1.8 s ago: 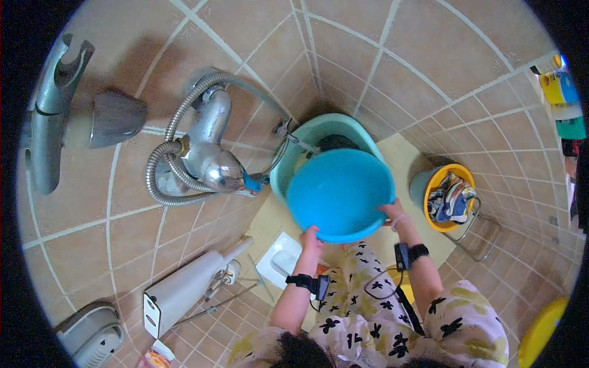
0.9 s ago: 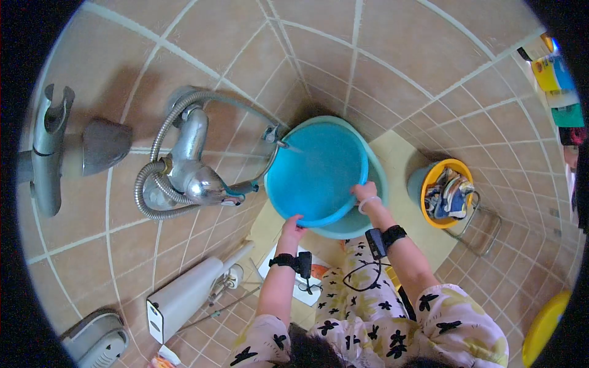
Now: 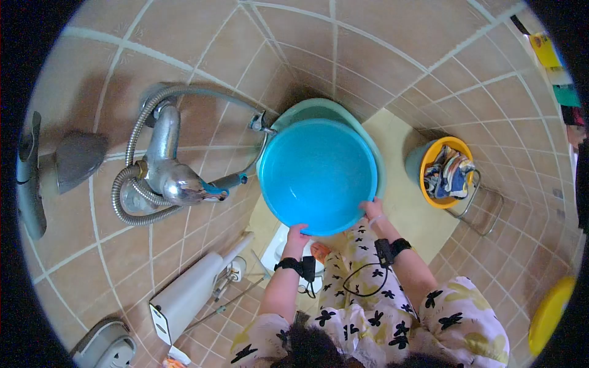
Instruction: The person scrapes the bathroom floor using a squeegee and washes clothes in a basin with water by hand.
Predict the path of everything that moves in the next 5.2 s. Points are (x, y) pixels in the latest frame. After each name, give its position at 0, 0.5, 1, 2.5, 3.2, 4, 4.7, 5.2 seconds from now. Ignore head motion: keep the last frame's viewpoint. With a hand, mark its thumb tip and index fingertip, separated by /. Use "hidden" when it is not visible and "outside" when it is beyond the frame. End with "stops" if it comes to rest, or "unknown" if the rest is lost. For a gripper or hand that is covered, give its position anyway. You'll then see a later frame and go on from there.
blue plastic basin: (318, 178) (353, 198) (356, 197) (399, 233) (400, 252) (307, 364) (318, 367) (316, 362)
long-handled floor squeegee: (221, 310) (221, 310) (221, 310) (221, 310) (221, 310) (221, 310) (221, 310) (213, 341)
left hand: (306, 225)/(304, 217) (325, 238)/(322, 230) (330, 226)/(332, 222) (365, 257)/(363, 251) (388, 289)/(384, 282) outside outside outside/(312, 367)
right hand: (361, 203)/(361, 200) (384, 235)/(386, 230) (363, 243)/(387, 220) (426, 266)/(434, 253) (435, 255)/(436, 245) (275, 356)/(273, 352) (199, 341)/(194, 334) (210, 348)/(213, 346)

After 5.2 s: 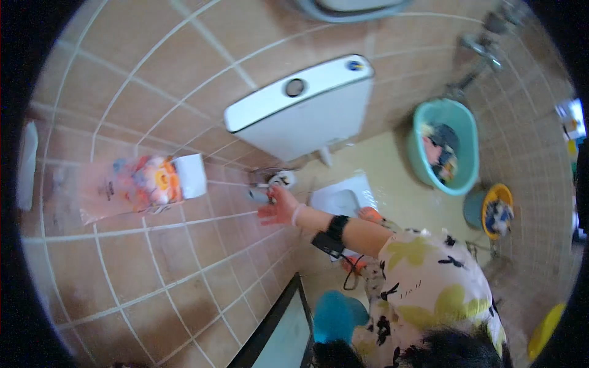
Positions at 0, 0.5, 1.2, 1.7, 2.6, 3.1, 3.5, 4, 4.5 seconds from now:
blue plastic basin: (337, 317) (323, 298) (349, 288) (334, 315) (319, 309) (322, 310) (337, 312) (339, 307) (342, 318)
long-handled floor squeegee: (264, 196) (417, 261) (455, 272) (388, 249) (396, 213) (393, 241) (435, 265) (427, 264) (450, 272)
left hand: (324, 327)/(321, 326) (318, 327)/(317, 327) (328, 318)/(330, 317) (329, 342)/(325, 339) (314, 338)/(316, 336) (318, 335)/(318, 334) (333, 338)/(329, 336) (331, 333)/(328, 332) (337, 343)/(336, 340)
right hand: (268, 194)/(265, 199) (458, 294)/(459, 300) (466, 303)/(465, 308) (396, 299)/(396, 303) (397, 267)/(398, 262) (421, 283)/(420, 284) (464, 300)/(465, 304) (450, 300)/(453, 306) (471, 305)/(471, 312)

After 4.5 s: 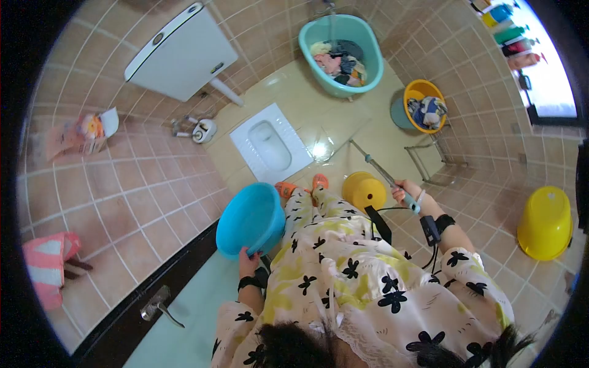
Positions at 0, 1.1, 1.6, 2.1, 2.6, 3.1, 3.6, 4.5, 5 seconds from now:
blue plastic basin: (250, 221) (307, 96) (350, 73) (359, 74) (379, 80) (371, 93) (388, 98) (399, 147) (399, 140)
long-handled floor squeegee: (372, 162) (407, 183) (408, 167) (386, 161) (330, 176) (283, 203) (320, 249) (271, 233) (278, 258)
left hand: (255, 251)/(252, 248) (280, 100)/(278, 103) (321, 51)/(320, 50) (339, 48)/(336, 49) (363, 52)/(359, 54) (362, 63)/(356, 63) (382, 66)/(378, 66) (407, 113)/(403, 113) (406, 101)/(403, 104)
right hand: (393, 179)/(397, 188) (406, 233)/(408, 222) (385, 195)/(387, 195) (355, 192)/(361, 191) (286, 218)/(299, 212) (233, 223)/(237, 227) (294, 237)/(290, 234) (228, 206)/(229, 208) (246, 233)/(244, 231)

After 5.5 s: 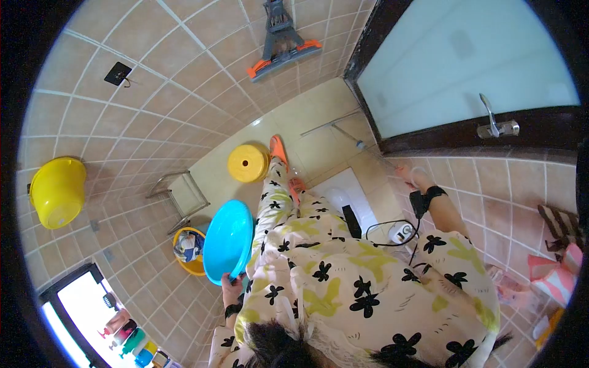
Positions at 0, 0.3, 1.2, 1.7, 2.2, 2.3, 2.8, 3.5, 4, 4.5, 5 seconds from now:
blue plastic basin: (229, 242) (222, 243) (233, 272) (232, 261) (235, 256) (236, 255) (230, 242) (223, 210) (237, 174) (249, 161) (243, 158)
long-handled floor squeegee: (363, 146) (361, 149) (244, 175) (273, 178) (359, 202) (366, 205) (309, 154) (323, 119) (357, 162) (378, 217) (384, 203)
left hand: (234, 275)/(233, 274) (226, 274)/(228, 275) (240, 300)/(244, 298) (237, 286)/(243, 285) (237, 281)/(240, 281) (238, 280)/(239, 278) (225, 268)/(230, 268) (218, 242)/(215, 240) (220, 203)/(219, 200) (222, 177)/(224, 179) (215, 170)/(215, 173)
right hand: (398, 175)/(397, 174) (394, 177)/(394, 176) (274, 167)/(281, 162) (314, 183)/(314, 179) (388, 218)/(389, 214) (395, 221)/(397, 217) (344, 183)/(347, 178) (342, 147)/(341, 147) (377, 199)/(375, 198) (380, 252)/(377, 252) (376, 232)/(371, 232)

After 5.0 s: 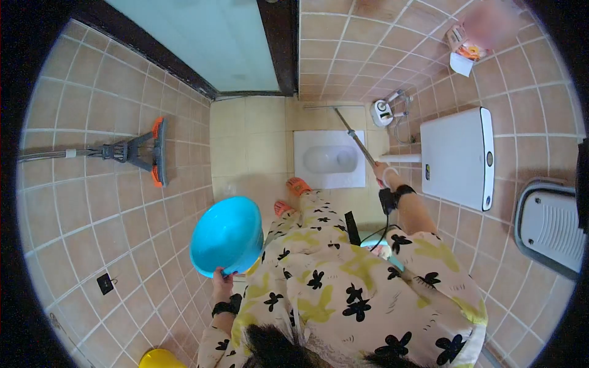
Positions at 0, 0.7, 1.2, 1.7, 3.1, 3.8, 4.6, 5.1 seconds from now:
blue plastic basin: (226, 236) (232, 226) (228, 246) (244, 272) (278, 305) (231, 262) (212, 252) (211, 252)
long-handled floor squeegee: (354, 137) (374, 159) (337, 174) (278, 146) (235, 161) (351, 149) (209, 137) (233, 144)
left hand: (221, 267)/(224, 268) (220, 256)/(221, 255) (226, 272)/(230, 271) (253, 296)/(257, 295) (303, 317)/(299, 320) (237, 287)/(242, 286) (211, 280)/(216, 279) (211, 277)/(212, 275)
right hand: (374, 167)/(372, 170) (387, 193)/(385, 197) (385, 202)/(383, 208) (333, 146)/(329, 140) (274, 147)/(271, 145) (407, 162)/(400, 154) (249, 151)/(248, 144) (276, 163)/(276, 156)

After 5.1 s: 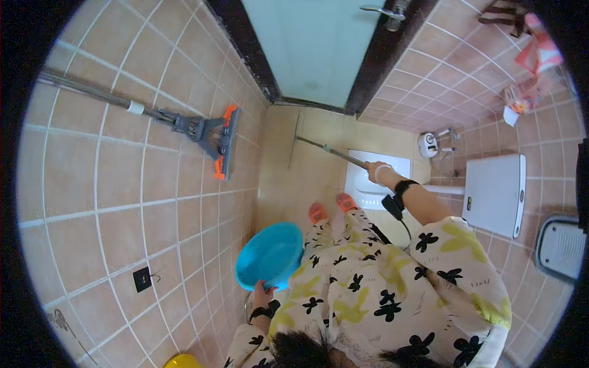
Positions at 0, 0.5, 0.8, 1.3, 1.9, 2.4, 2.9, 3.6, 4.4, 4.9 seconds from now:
blue plastic basin: (270, 257) (266, 224) (275, 211) (302, 196) (344, 140) (395, 135) (395, 149) (382, 137) (389, 131) (381, 124)
long-handled floor squeegee: (329, 150) (404, 193) (428, 206) (430, 174) (447, 233) (377, 278) (315, 281) (416, 236) (421, 226) (437, 197)
left hand: (267, 283)/(267, 282) (254, 246)/(255, 245) (261, 239)/(259, 233) (284, 226)/(286, 214) (321, 151)/(324, 143) (372, 123)/(377, 118) (384, 123)/(387, 124) (374, 113)/(368, 110) (368, 111)/(374, 111) (360, 107)/(364, 105)
right hand: (372, 173)/(370, 167) (432, 229)/(432, 225) (436, 241)/(437, 241) (438, 211)/(436, 211) (443, 283)/(442, 281) (340, 303)/(335, 307) (286, 274)/(284, 272) (390, 231)/(387, 234) (397, 210)/(396, 211) (413, 215)/(408, 217)

